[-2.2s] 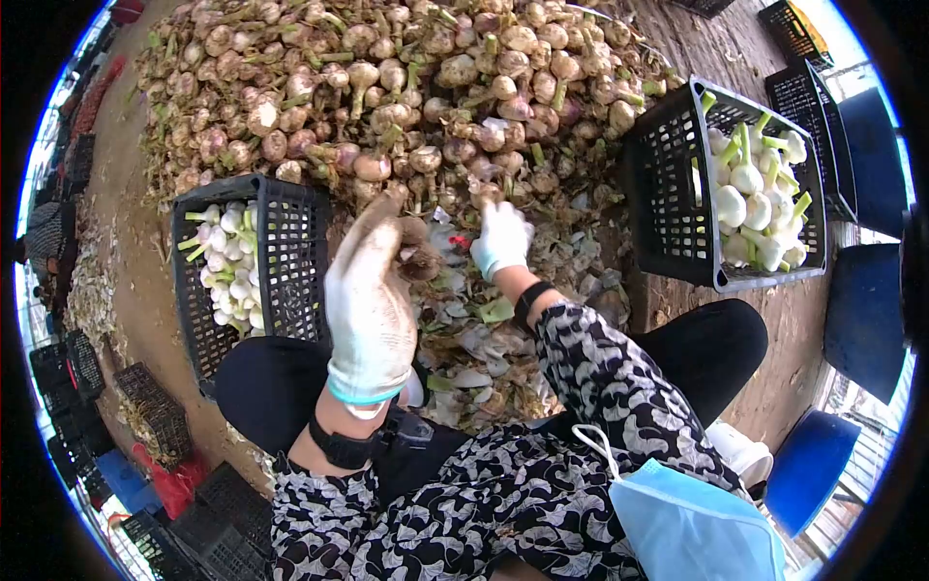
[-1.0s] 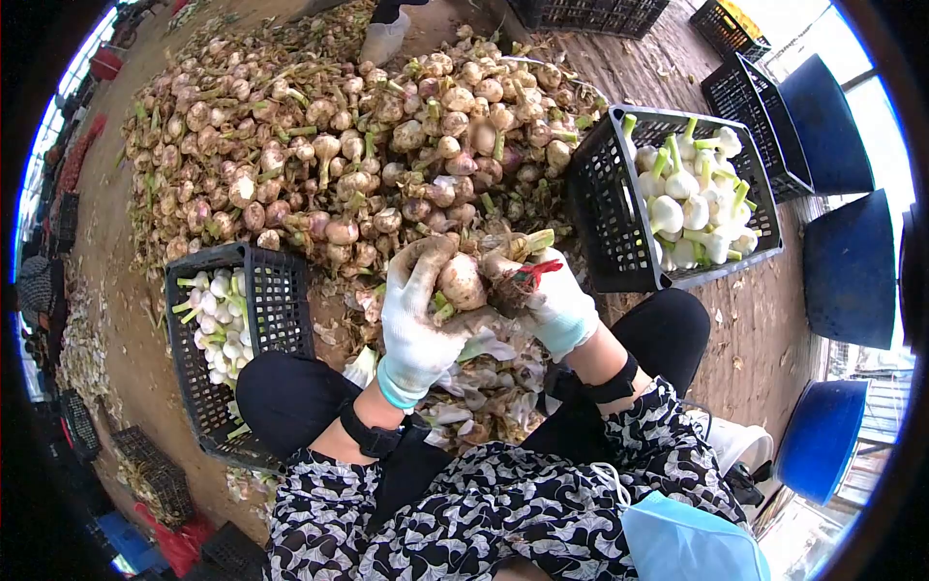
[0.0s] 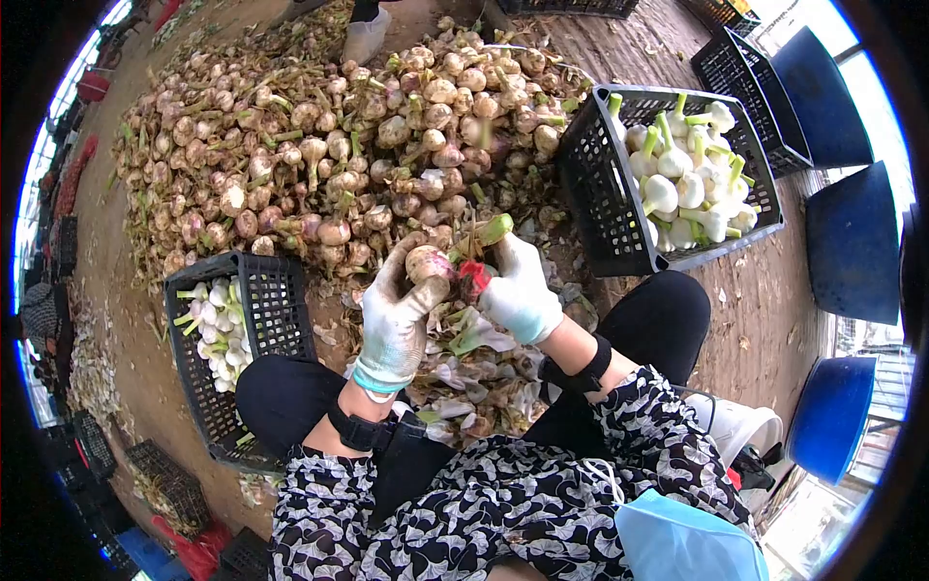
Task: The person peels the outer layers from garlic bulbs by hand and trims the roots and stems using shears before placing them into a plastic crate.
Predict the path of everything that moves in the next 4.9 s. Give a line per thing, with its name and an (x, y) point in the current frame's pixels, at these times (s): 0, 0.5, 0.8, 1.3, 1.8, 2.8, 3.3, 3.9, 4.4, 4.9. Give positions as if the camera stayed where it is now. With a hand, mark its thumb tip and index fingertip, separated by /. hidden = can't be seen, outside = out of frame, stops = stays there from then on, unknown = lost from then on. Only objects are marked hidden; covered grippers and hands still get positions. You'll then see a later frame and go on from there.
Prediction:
red-handled shears: (473, 275) (507, 237) (506, 229) (525, 252) (495, 255) (570, 199) (509, 265) (502, 274) (505, 272) (510, 256)
purple-tinged garlic bulb: (428, 267) (454, 277) (468, 285) (424, 262) (449, 265) (436, 291) (441, 302) (460, 306) (450, 291) (452, 293)
left hand: (440, 279)/(423, 238) (469, 302)/(446, 248) (468, 302)/(469, 254) (446, 288)/(409, 230) (419, 255)/(435, 237) (449, 313)/(435, 250) (449, 326)/(438, 269) (451, 320)/(457, 279) (468, 332)/(449, 255) (436, 307)/(444, 254)
right hand: (459, 266)/(465, 236) (484, 261)/(479, 253) (490, 257)/(482, 262) (480, 278)/(454, 261) (492, 255)/(481, 238) (524, 217)/(523, 211) (460, 284)/(463, 280) (496, 273)/(496, 262) (468, 282)/(470, 271) (483, 271)/(484, 263)

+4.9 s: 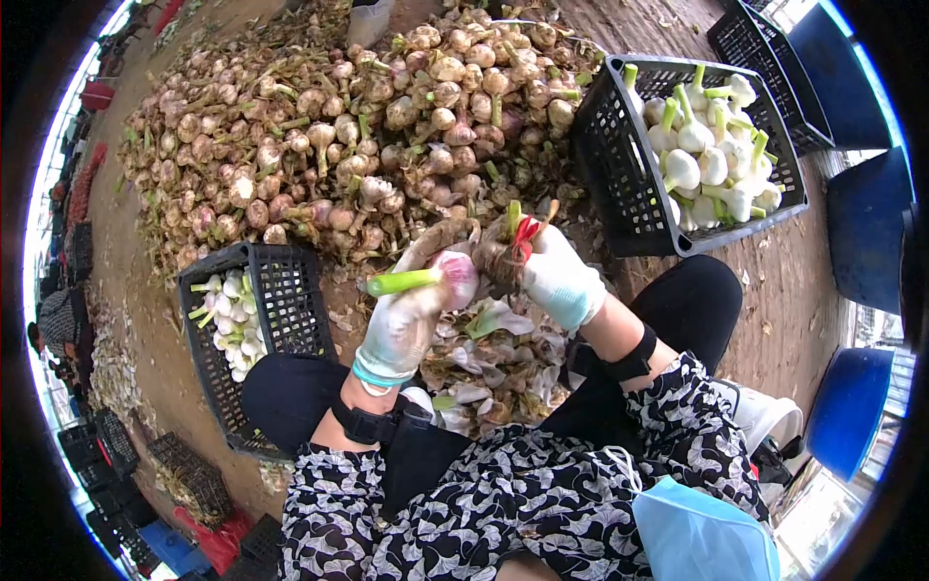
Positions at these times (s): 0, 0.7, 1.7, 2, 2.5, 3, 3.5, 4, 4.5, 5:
red-handled shears: (523, 237) (520, 250) (511, 250) (457, 302) (460, 200) (463, 171) (533, 223) (520, 236) (491, 247) (542, 207)
purple-tinged garlic bulb: (453, 279) (430, 256) (388, 312) (407, 316) (695, 203) hidden hidden hidden hidden hidden
white garlic bulb with short stem: hidden hidden hidden hidden hidden (418, 216) (403, 263) (437, 266) (426, 270) (432, 266)
left hand: (442, 292)/(451, 236) (401, 247)/(421, 229) (368, 256)/(406, 242) (392, 280)/(412, 245) (285, 267)/(300, 243) (316, 257)/(327, 240) (410, 259)/(406, 239) (475, 299)/(405, 225) (400, 266)/(424, 240) (410, 281)/(424, 227)
right hand: (494, 253)/(495, 245) (485, 260)/(486, 265) (454, 250)/(443, 239) (421, 316)/(421, 256) (463, 208)/(466, 204) (445, 187)/(430, 188) (469, 230)/(455, 238) (475, 263)/(457, 238) (471, 256)/(462, 240) (506, 230)/(482, 232)

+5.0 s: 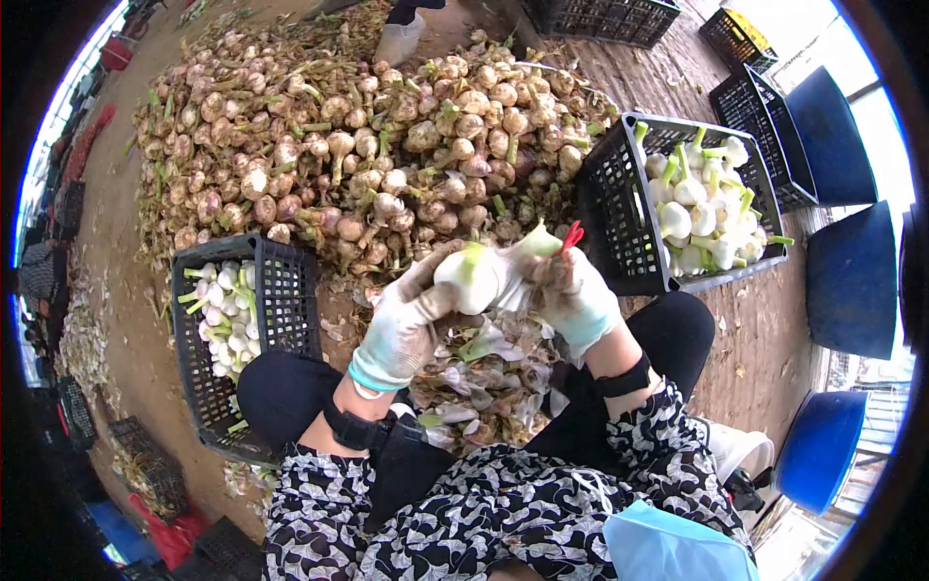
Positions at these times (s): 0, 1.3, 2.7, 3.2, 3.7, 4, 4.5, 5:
red-handled shears: (572, 238) (517, 278) (518, 270) (626, 261) (467, 222) (464, 225) (536, 315) (555, 260)
white garlic bulb with short stem: (469, 279) (475, 304) (438, 303) (580, 254) hidden hidden hidden hidden
large garlic bulb with thick stem: hidden hidden hidden hidden hidden (474, 213) (472, 289) (484, 264)
left hand: (452, 288)/(458, 244) (475, 324)/(462, 266) (406, 268)/(424, 260) (410, 242)/(429, 220) (340, 250)/(351, 234) (343, 250)/(353, 234) (454, 274)/(479, 263) (498, 297)/(467, 232)
right hand: (540, 254)/(517, 254) (503, 282)/(511, 271) (500, 278)/(502, 276) (596, 261)/(570, 243) (469, 225)/(485, 225) (473, 225)/(484, 226) (523, 293)/(513, 243) (514, 248)/(515, 229)

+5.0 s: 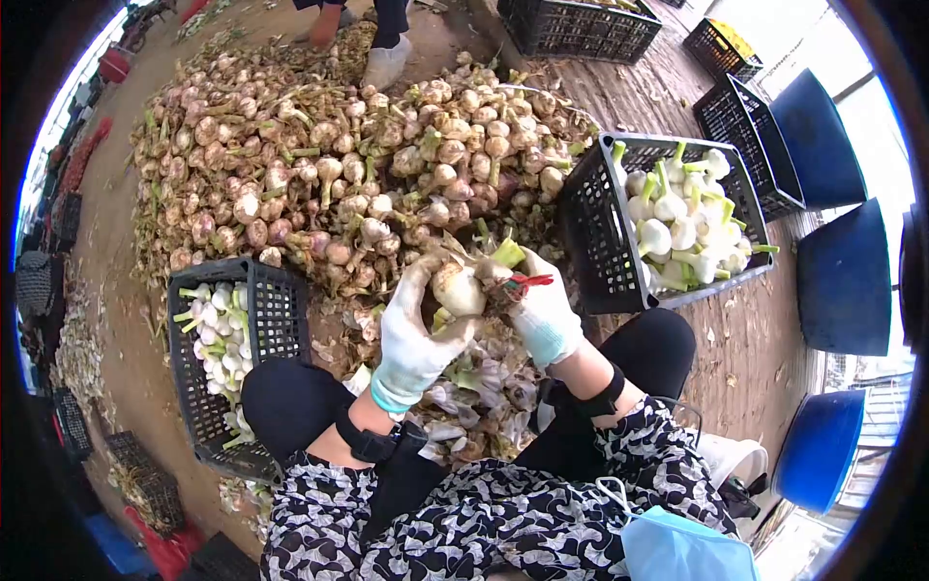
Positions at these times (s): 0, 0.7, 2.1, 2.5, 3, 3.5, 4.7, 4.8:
red-handled shears: (528, 283) (513, 289) (520, 287) (493, 312) (487, 312) (500, 289) (676, 262) (688, 246)
large garlic bulb with thick stem: (459, 289) (443, 288) (453, 322) (452, 317) (434, 322) (443, 312) (613, 246) (677, 236)
left hand: (472, 320)/(441, 259) (410, 271)/(451, 266) (465, 351)/(456, 291) (453, 343)/(447, 286) (427, 293)/(435, 284) (424, 284)/(441, 278) (404, 284)/(408, 263) (393, 281)/(393, 260)
right hand: (487, 273)/(490, 254) (479, 292)/(482, 273) (500, 295)/(498, 285) (482, 303)/(497, 288) (466, 315)/(468, 283) (492, 285)/(487, 273) (638, 249)/(633, 231) (664, 234)/(693, 211)

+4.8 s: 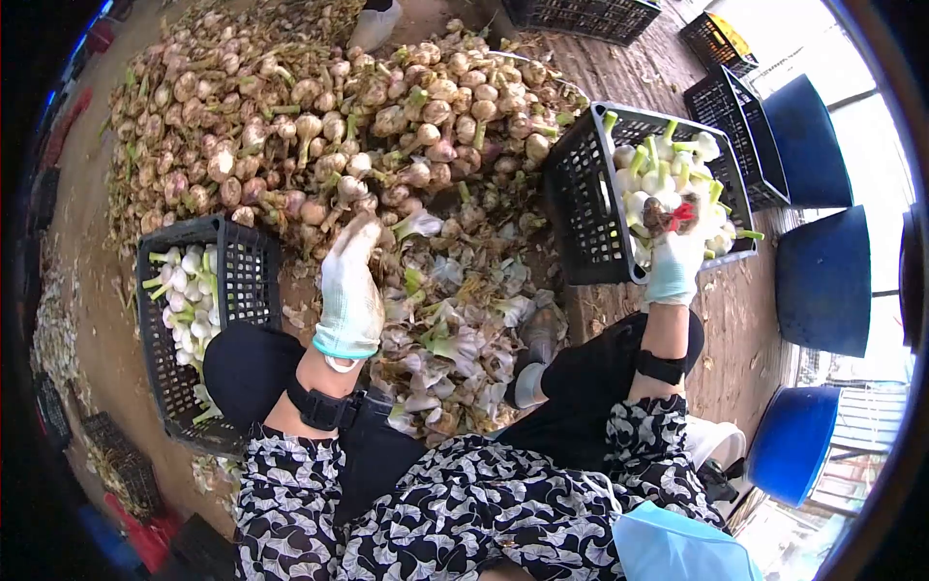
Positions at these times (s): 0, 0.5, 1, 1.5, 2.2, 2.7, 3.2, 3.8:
red-handled shears: (679, 216) (438, 246) (460, 246) (541, 261) (504, 253) (548, 230) (478, 295) (542, 247)
large garlic bulb with thick stem: (665, 211) (654, 245) stops
small white garlic bulb: hidden hidden (406, 235) (456, 263) (440, 261) (441, 253) (429, 260) (441, 268)
left hand: (372, 232)/(373, 212) (336, 227)/(337, 211) (365, 226)/(372, 215) (482, 296)/(446, 226) (429, 242)/(439, 222) (430, 253)/(437, 226) (443, 283)/(436, 227) (436, 283)/(438, 235)
right hand: (657, 202)/(685, 184) (453, 236)/(461, 228) (452, 245)/(436, 220) (486, 252)/(478, 236) (480, 252)/(475, 234) (512, 245)/(489, 248) (488, 294)/(480, 283) (492, 245)/(481, 259)

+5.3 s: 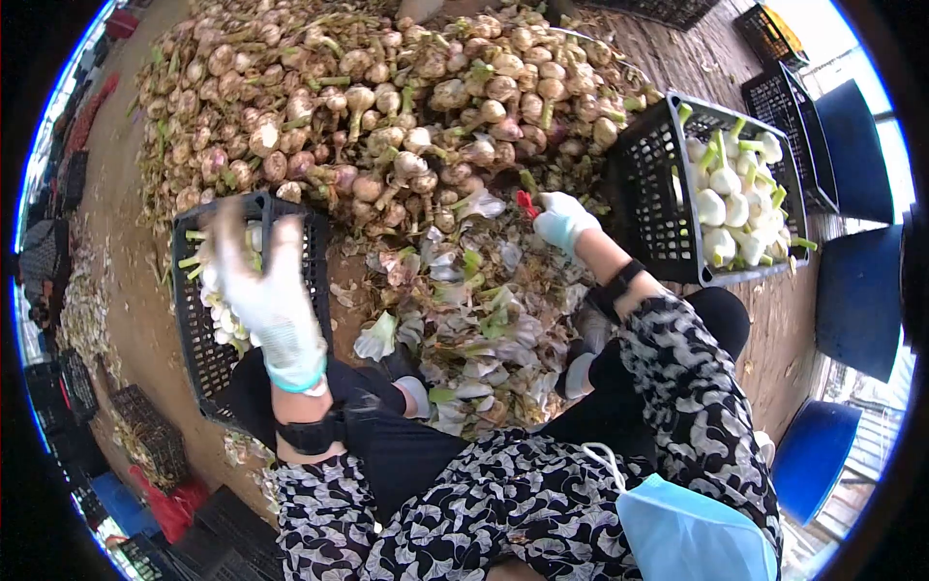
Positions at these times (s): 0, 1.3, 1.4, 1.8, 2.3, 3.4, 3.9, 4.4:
red-handled shears: (525, 203) (572, 207) (581, 230) (582, 250) (589, 246) (528, 271) (550, 279) (607, 250)
garlic bulb with long pale stem: hidden (478, 224) (487, 237) (502, 238) (507, 235) (486, 261) (500, 248) (516, 248)
left hand: (287, 219)/(234, 200) (423, 260)/(430, 225) (458, 240)/(499, 225) (511, 273)/(481, 209) (525, 270)/(483, 200) (453, 229)/(487, 231) (520, 265)/(487, 214) (513, 254)/(519, 221)
right hand: (534, 220)/(534, 213) (518, 210)/(487, 180) (540, 238)/(508, 204) (561, 220)/(536, 214) (555, 256)/(536, 237) (522, 273)/(521, 245) (525, 268)/(533, 241) (565, 287)/(553, 252)

